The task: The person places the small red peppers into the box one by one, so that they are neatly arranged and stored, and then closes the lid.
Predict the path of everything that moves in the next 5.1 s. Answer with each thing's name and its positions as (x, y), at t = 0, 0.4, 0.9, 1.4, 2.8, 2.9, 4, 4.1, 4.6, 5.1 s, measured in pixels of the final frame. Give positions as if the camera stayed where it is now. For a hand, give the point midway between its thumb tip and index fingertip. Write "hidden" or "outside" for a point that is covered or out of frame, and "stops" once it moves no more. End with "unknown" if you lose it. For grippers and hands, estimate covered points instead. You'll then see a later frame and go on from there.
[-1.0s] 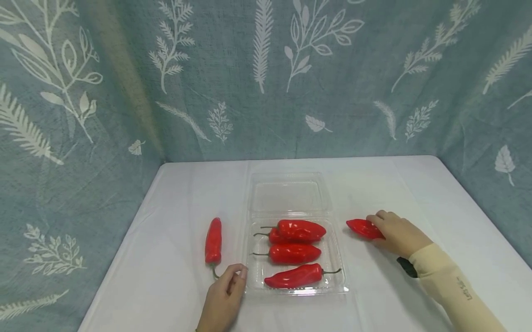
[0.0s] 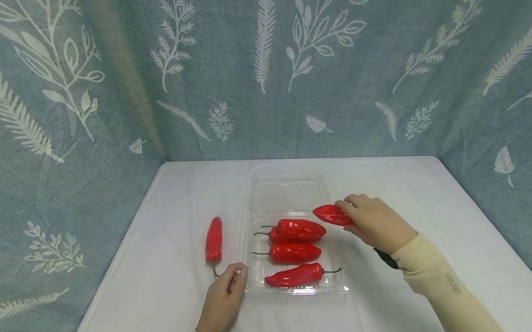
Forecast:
small red pepper: (335, 216) (309, 227) (289, 240) (283, 247) (292, 253) stops
small red pepper: (214, 242) (214, 242) (214, 242) (214, 242) (214, 242) (214, 242) (216, 239) (216, 239) (216, 224) (254, 211)
left hand: (239, 266) (239, 265) (238, 265) (238, 266) (248, 257) (248, 257) (208, 237) (208, 238) (209, 226) (248, 213)
right hand: (329, 217) (305, 227) (287, 242) (282, 248) (316, 210) stops

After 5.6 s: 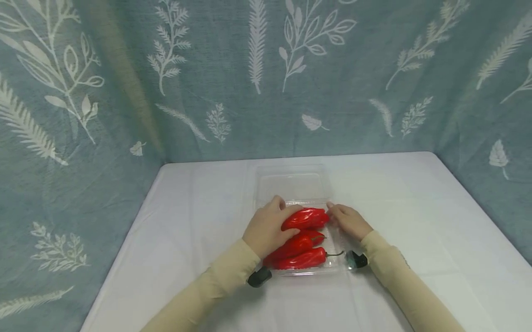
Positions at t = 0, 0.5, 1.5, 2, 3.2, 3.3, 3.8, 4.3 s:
clear plastic clamshell box: (296, 219) (296, 219) (296, 219) (297, 223) (298, 211) (298, 211) (299, 220) (302, 235)
left hand: (288, 218) (293, 226) (241, 182) (246, 182) (244, 170) (244, 168) (240, 182) (240, 219)
right hand: (316, 208) (316, 208) (325, 191) (318, 186) (324, 172) (325, 171) (336, 182) (343, 226)

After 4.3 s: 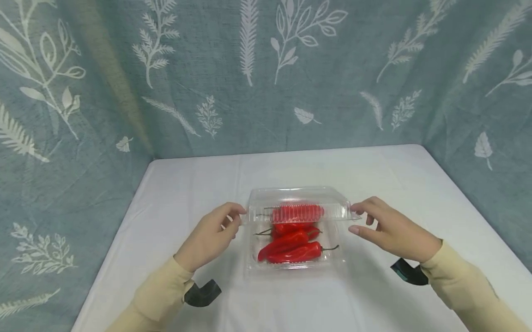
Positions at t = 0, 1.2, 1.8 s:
left hand: (234, 215) (239, 250) (244, 263)
right hand: (336, 219) (333, 247) (328, 257)

